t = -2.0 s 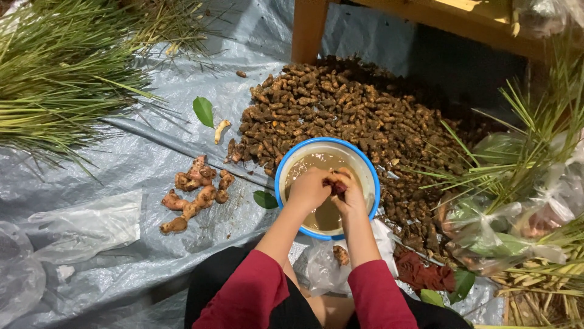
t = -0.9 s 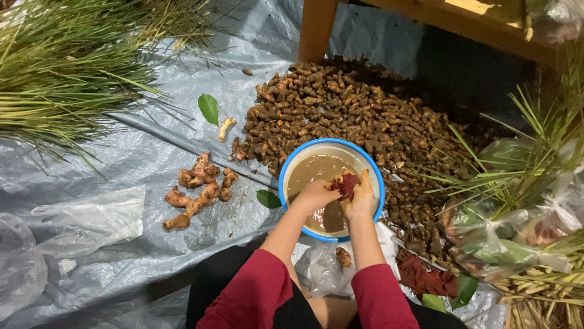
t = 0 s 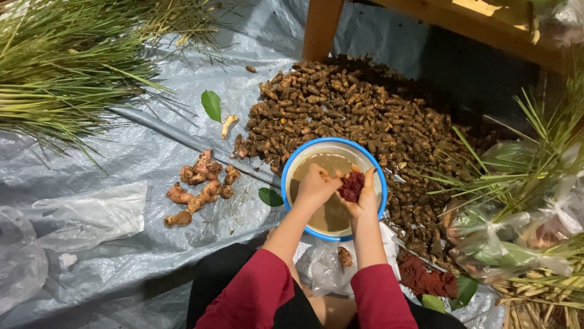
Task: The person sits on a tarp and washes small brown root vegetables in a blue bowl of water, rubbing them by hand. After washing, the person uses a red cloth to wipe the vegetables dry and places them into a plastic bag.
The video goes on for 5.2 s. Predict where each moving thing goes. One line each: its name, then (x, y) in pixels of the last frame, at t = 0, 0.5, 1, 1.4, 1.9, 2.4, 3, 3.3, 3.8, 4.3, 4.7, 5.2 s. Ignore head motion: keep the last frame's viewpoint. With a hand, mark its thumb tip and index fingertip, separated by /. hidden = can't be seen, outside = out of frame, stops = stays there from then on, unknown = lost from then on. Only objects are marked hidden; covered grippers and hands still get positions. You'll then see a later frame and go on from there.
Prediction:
dark red cloth: (351, 186) (346, 194) (342, 190) (340, 191) (337, 192) (335, 193) (340, 192) (353, 199) (354, 192) (372, 186) (367, 192) (357, 215)
knobby orange turmeric root: (325, 175) (320, 175) (316, 174) (315, 170) (315, 169) (314, 170) (326, 182) (343, 189) (340, 186) (344, 188) (341, 190) (335, 191)
left hand: (342, 177)/(326, 178) (323, 162)/(322, 166) (323, 165)/(320, 168) (325, 167)/(320, 169) (323, 171)/(321, 170) (326, 167)/(320, 168) (332, 183)/(326, 173) (338, 170)/(345, 176) (331, 172)/(341, 174) (345, 167)/(347, 173) (364, 186)/(362, 177) (355, 197)/(348, 192)
right hand: (373, 165)/(354, 167) (343, 175)/(340, 174) (344, 173)/(344, 188) (352, 167)/(354, 183) (368, 138)/(365, 164) (337, 196)/(339, 200) (339, 189)/(342, 192) (354, 177)/(352, 178) (372, 179)/(366, 180) (374, 187)/(381, 176) (366, 190)/(369, 181) (361, 214)/(361, 206)

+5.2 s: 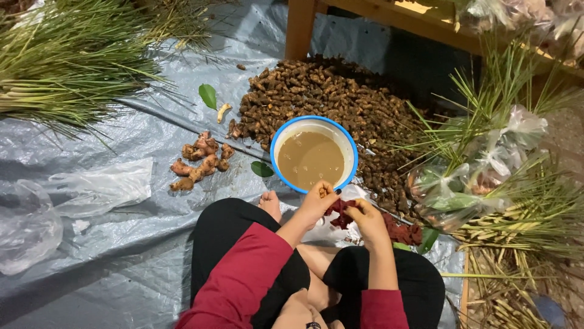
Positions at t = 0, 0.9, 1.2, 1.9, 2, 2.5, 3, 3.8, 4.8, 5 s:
dark red cloth: (341, 212) (350, 229) (353, 229) (353, 229) (355, 236) (358, 230) (349, 224) (366, 227) (381, 227) (383, 227)
knobby orange turmeric root: (323, 192) (335, 209) (334, 208) (334, 205) (335, 206) (343, 216) hidden hidden (373, 222) (372, 221)
left hand: (339, 196)/(334, 192) (342, 226)/(346, 212) (338, 223)/(344, 207) (342, 220)/(346, 204) (345, 222)/(347, 205) (349, 204)/(352, 196) (340, 200)/(355, 194) (364, 217)/(370, 214) (359, 218)/(358, 197) (363, 218)/(360, 208)
right hand: (345, 211)/(345, 204) (358, 226)/(351, 221) (353, 225)/(352, 224) (355, 233)/(359, 216) (357, 232)/(354, 229) (377, 221)/(365, 222) (352, 219)/(360, 204) (376, 218)/(364, 223) (407, 223)/(394, 216) (408, 220)/(393, 213)

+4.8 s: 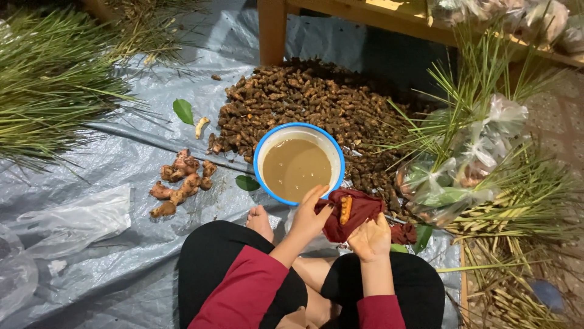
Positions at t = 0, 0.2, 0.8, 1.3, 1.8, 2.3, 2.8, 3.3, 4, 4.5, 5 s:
dark red cloth: (354, 214) (356, 213) (357, 211) (358, 216) (347, 218) (348, 219) (348, 226) (354, 221) (353, 226) (361, 222) (359, 219)
left hand: (331, 208)/(328, 187) (334, 207)/(330, 198) (337, 215)/(334, 203) (332, 214)/(332, 203) (332, 214)/(339, 199) (335, 213)/(341, 204) (340, 211)/(348, 209) (333, 207)/(341, 202) (339, 209)/(346, 208) (335, 209)/(336, 198) (338, 220)/(341, 203)
right hand: (380, 205)/(366, 200) (380, 203)/(364, 198) (382, 204)/(365, 197) (377, 202)/(356, 196) (346, 210)/(353, 195) (350, 208)/(351, 207) (357, 208)/(355, 208) (364, 203)/(359, 201) (363, 216)/(362, 216) (377, 208)/(373, 204) (370, 206)/(365, 199)

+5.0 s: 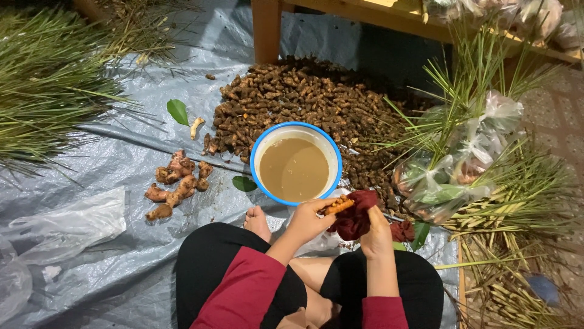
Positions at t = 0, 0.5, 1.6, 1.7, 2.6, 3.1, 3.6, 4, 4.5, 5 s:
dark red cloth: (356, 216) (341, 217) (343, 214) (340, 212) (332, 211) (346, 217) (337, 209) (339, 216) (342, 222) (348, 209)
knobby orange turmeric root: (339, 207) (333, 198) (330, 195) (328, 195) (326, 196) (327, 194) (327, 199) (333, 207) (338, 208) (327, 199)
left hand: (335, 217)/(337, 200) (329, 204)/(327, 197) (328, 200)/(329, 186) (330, 198)/(329, 184) (327, 202)/(324, 188) (323, 195)/(324, 183) (331, 202)/(327, 194) (332, 206)/(332, 198) (333, 204)/(339, 194) (320, 193)/(324, 184)
right hand: (367, 202)/(361, 195) (339, 211)/(347, 209) (344, 206)/(344, 200) (340, 208)/(341, 198) (337, 213)/(337, 204) (362, 204)/(361, 200) (336, 207)/(340, 197) (350, 203)/(345, 209) (357, 203)/(350, 207) (363, 204)/(361, 198)

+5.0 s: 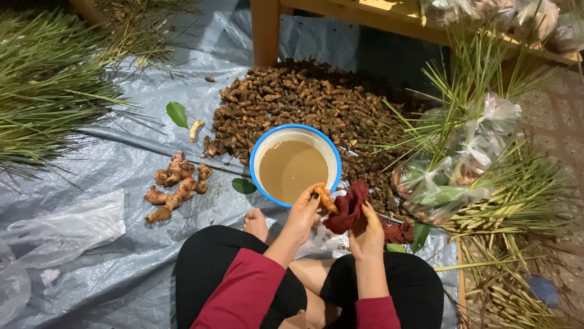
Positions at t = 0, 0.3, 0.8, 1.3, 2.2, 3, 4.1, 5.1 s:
dark red cloth: (347, 209) (347, 207) (340, 203) (335, 202) (344, 224) (332, 207) (346, 209) (340, 215)
knobby orange turmeric root: (326, 199) (321, 205) (316, 203) (324, 204) (337, 207) (325, 200) (329, 207) (333, 209)
left hand: (318, 194)/(322, 184) (316, 193)/(323, 190) (314, 193)/(322, 191) (286, 206)/(280, 202) (331, 204)/(329, 197) (326, 198)/(319, 200) (326, 200)/(319, 202) (334, 208)/(326, 203)
right hand: (361, 204)/(359, 198) (357, 209)/(357, 198) (338, 207)/(341, 194) (332, 205)/(339, 193) (358, 204)/(354, 205) (336, 211)/(339, 196) (354, 207)/(358, 197) (344, 215)/(341, 209)

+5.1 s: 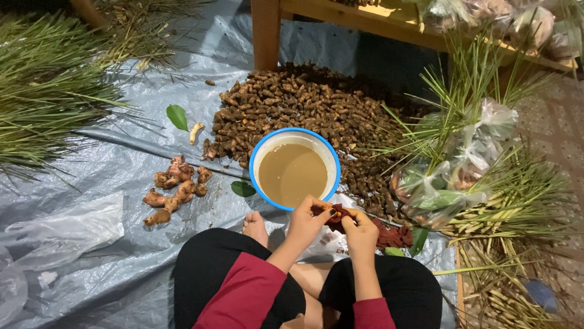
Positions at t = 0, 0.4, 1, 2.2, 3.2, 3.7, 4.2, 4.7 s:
dark red cloth: (339, 218) (352, 219) (360, 215) (326, 220) (324, 228) (338, 228) (350, 223) (349, 215)
knobby orange turmeric root: (332, 212) (334, 208) (330, 207) (322, 202) (321, 215) (326, 209) stops
left hand: (333, 211)/(325, 206) (333, 209)/(329, 201) (321, 198)/(325, 191) (317, 196)/(317, 190) (323, 199)/(323, 195) (324, 199)/(329, 194) (319, 196)/(326, 191) (317, 195)/(326, 200)
right hand: (343, 219)/(340, 212) (364, 217)/(366, 215) (378, 210)/(377, 205) (330, 223)/(331, 209) (324, 225)/(324, 213) (345, 221)/(345, 210) (365, 218)/(362, 212) (365, 217)/(362, 208)

